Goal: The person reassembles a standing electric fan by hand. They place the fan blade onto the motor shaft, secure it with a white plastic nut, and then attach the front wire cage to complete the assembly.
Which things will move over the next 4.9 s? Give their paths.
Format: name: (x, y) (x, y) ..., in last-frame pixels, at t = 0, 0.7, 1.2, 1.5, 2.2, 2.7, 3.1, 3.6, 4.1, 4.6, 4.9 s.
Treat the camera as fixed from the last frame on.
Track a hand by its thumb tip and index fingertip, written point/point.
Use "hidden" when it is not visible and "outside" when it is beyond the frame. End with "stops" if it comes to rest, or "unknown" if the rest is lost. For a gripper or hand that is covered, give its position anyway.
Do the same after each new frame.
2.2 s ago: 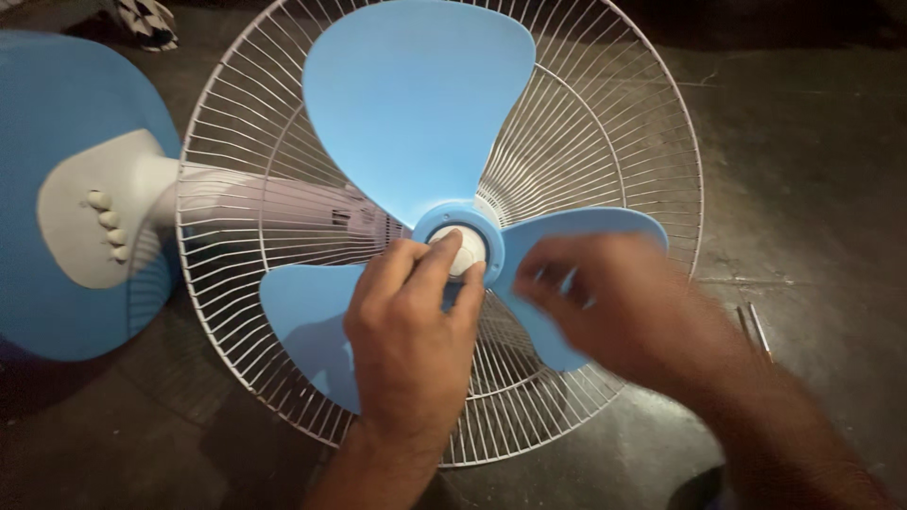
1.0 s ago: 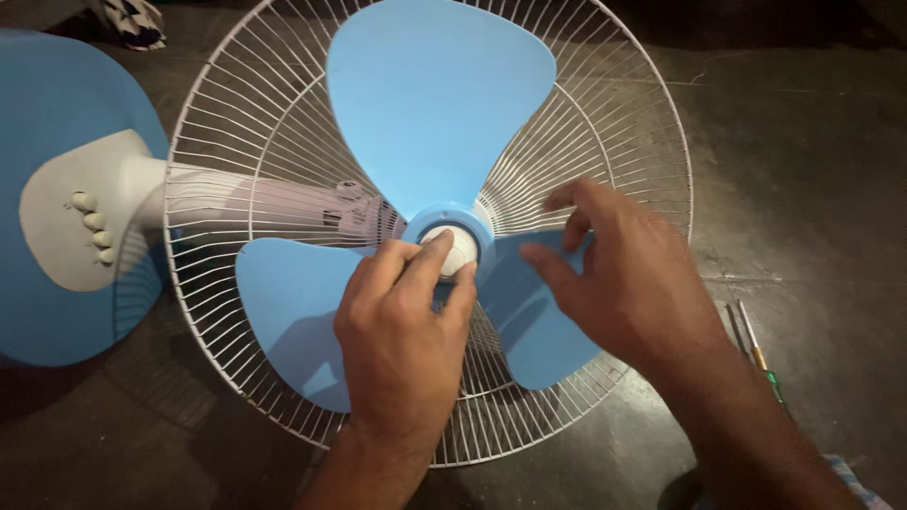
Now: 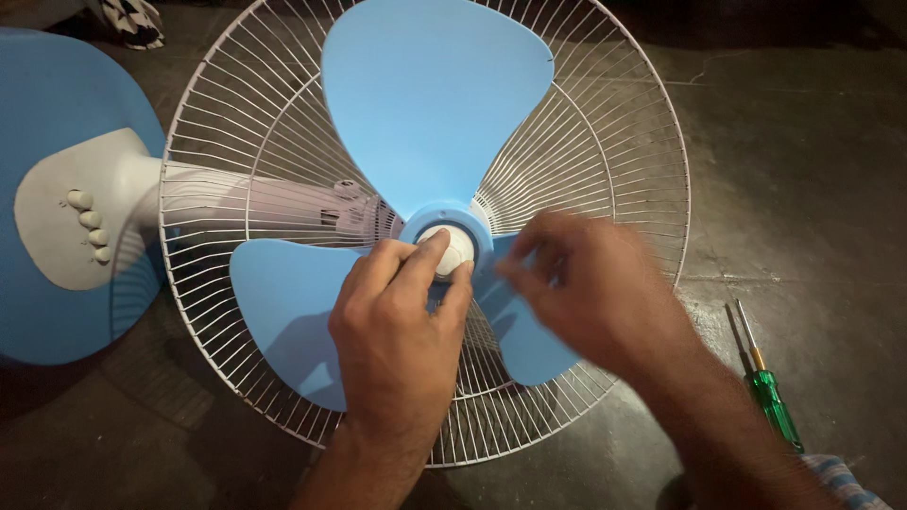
right hand: (509, 277)/(520, 263) (430, 366)/(435, 341) (549, 254)/(563, 238) (542, 302)/(544, 294) (505, 293)/(510, 289) (562, 313)/(565, 311) (440, 385)/(448, 366) (529, 249)/(523, 188) (497, 338)/(488, 328) (492, 302)/(495, 289) (532, 244)/(523, 198)

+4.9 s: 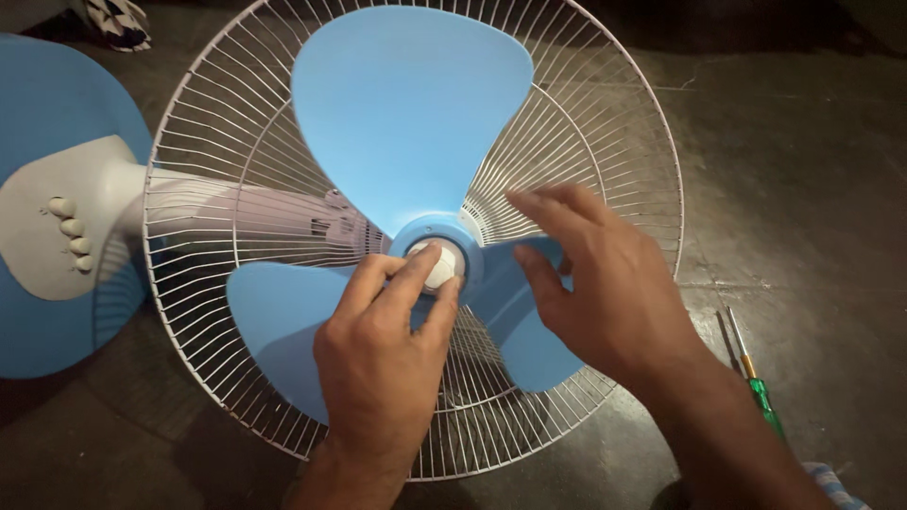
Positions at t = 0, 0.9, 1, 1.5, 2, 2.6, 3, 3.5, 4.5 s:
right hand: (520, 253)/(511, 207) (505, 330)/(499, 319) (494, 333)/(490, 321) (438, 362)/(434, 348) (513, 247)/(511, 211) (546, 261)/(547, 251) (530, 317)/(527, 308) (471, 368)/(471, 369) (513, 269)/(495, 191)

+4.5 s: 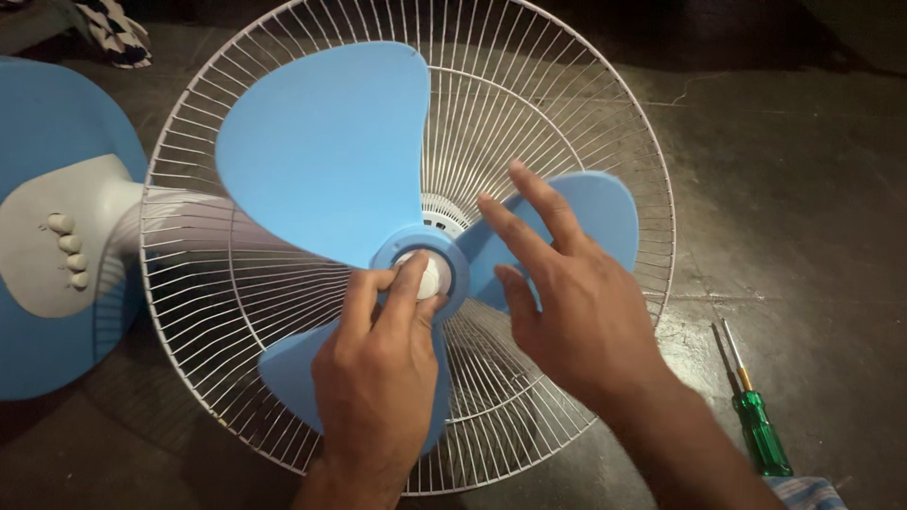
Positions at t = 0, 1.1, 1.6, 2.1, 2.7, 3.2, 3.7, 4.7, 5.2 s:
blue three-blade fan propeller: (422, 251) (416, 245) (415, 244) (414, 245) (417, 243) (417, 247) (412, 244) (411, 249) (406, 241)
white plastic blade nut: (422, 276) (417, 269) (416, 269) (413, 269) (416, 266) (418, 271) (415, 267) (410, 273) (407, 266)
left hand: (435, 300)/(421, 260) (431, 288)/(410, 254) (430, 296)/(415, 247) (424, 291)/(414, 250) (430, 284)/(414, 251) (431, 297)/(408, 247) (434, 296)/(412, 244) (422, 291)/(396, 259) (420, 289)/(404, 250)
right hand: (502, 279)/(485, 203) (510, 297)/(516, 286) (487, 283)/(495, 248) (469, 304)/(472, 288) (466, 314)/(466, 301) (454, 324)/(468, 299) (457, 301)/(458, 283) (448, 316)/(457, 317) (460, 301)/(461, 283)

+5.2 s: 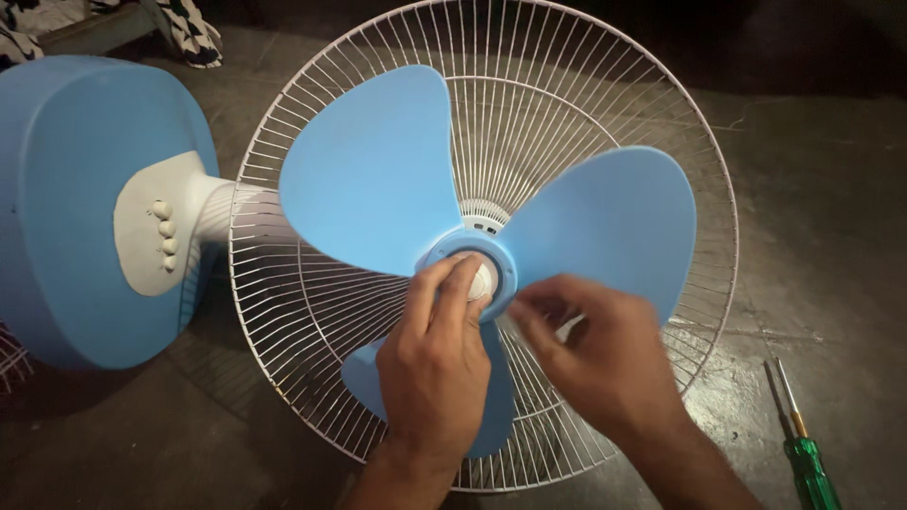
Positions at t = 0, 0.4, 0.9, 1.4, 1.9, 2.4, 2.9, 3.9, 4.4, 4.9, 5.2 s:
left hand: (482, 299)/(471, 260) (462, 306)/(488, 263) (492, 296)/(471, 251) (492, 290)/(457, 267) (489, 281)/(450, 268) (487, 274)/(446, 265) (484, 297)/(460, 262) (475, 299)/(450, 261) (405, 313)/(351, 231) (372, 322)/(262, 267) (368, 328)/(270, 285)
right hand: (517, 315)/(518, 297) (550, 282)/(571, 232) (505, 315)/(516, 293) (511, 322)/(510, 299) (507, 322)/(510, 313) (492, 329)/(492, 317) (501, 332)/(502, 316) (475, 354)/(468, 355) (538, 311)/(544, 293) (551, 286)/(571, 258) (555, 285)/(572, 256)

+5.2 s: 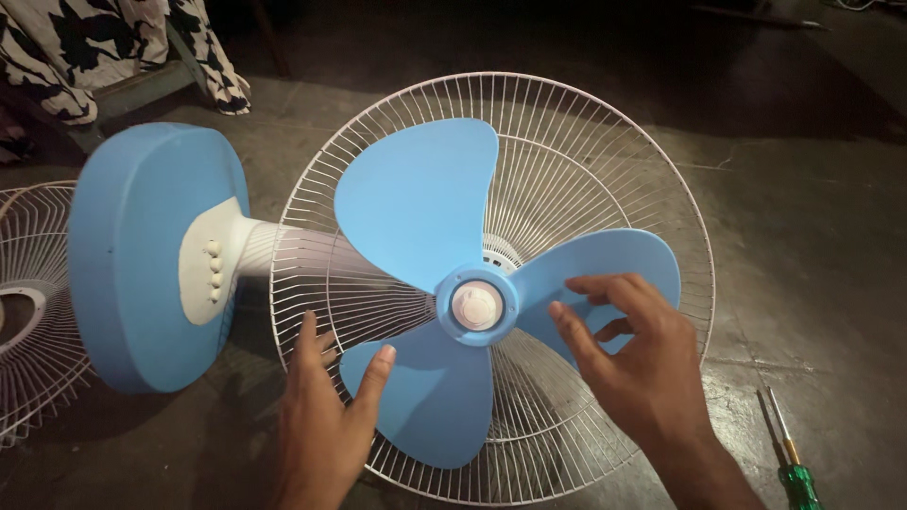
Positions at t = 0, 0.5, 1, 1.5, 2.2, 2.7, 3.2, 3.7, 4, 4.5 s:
blue three-blade fan propeller: (476, 286) (476, 286) (477, 286) (472, 276) (517, 203) (327, 197) (357, 213) outside stops
white plastic blade nut: (476, 305) (476, 305) (476, 305) (469, 297) (510, 228) (325, 235) (358, 245) outside stops
blue and white electric fan with rear cage: (401, 278) (401, 278) (394, 281) (388, 272) (402, 241) (304, 240) (350, 249) (23, 351) stops
left hand: (388, 353)/(301, 314) (310, 333)/(235, 300) (185, 283)/(114, 265) (179, 298)/(146, 302) (253, 373)/(245, 357) (354, 393)/(357, 435) (340, 393)/(339, 441) (231, 389)/(238, 343) (189, 355)/(167, 316) (84, 339)/(53, 296)
right hand: (554, 314)/(568, 289) (656, 275)/(694, 244) (654, 314)/(639, 304) (622, 332)/(608, 324) (781, 121)/(779, 115) outside unknown

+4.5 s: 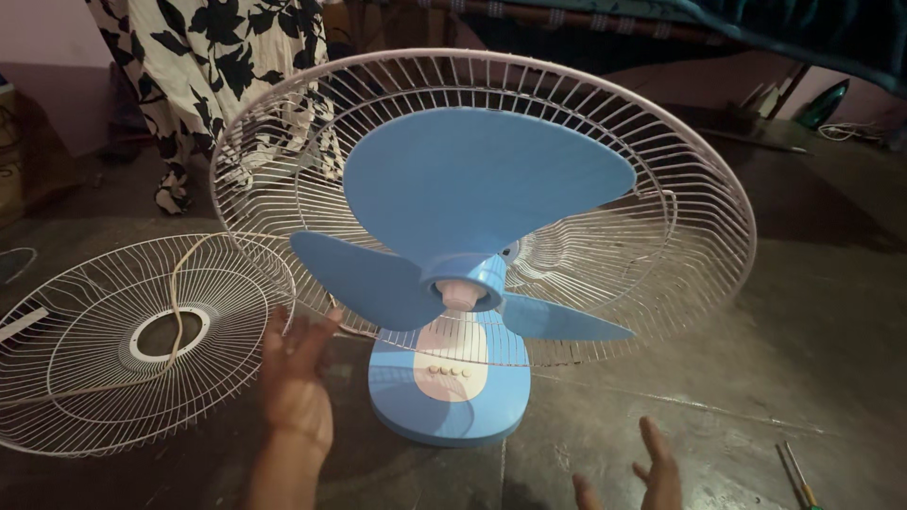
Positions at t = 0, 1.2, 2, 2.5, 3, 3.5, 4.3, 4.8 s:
blue three-blade fan propeller: (462, 273) (474, 258) (494, 276) (547, 280) (598, 295) (585, 309) (599, 285) (597, 295)
white plastic blade nut: (459, 295) (476, 277) (483, 284) (542, 289) (595, 306) (585, 318) (598, 291) (596, 302)
blue and white electric fan with rear cage: (458, 286) (439, 270) (451, 266) (504, 275) (531, 290) (523, 301) (545, 282) (541, 291)
left hand: (335, 321)/(289, 299) (285, 327)/(313, 339) (518, 261)/(532, 216) (518, 229)/(527, 195) (552, 190)/(543, 183) (532, 213)/(509, 197) (372, 316)/(322, 295) (369, 325)/(329, 328)
right hand: (586, 473)/(654, 424) (432, 366)/(467, 333) (399, 289)/(451, 307) (408, 315)/(455, 297) (544, 408)/(576, 336) (659, 339)/(746, 308) (662, 332)/(742, 295) (718, 325)/(720, 348)

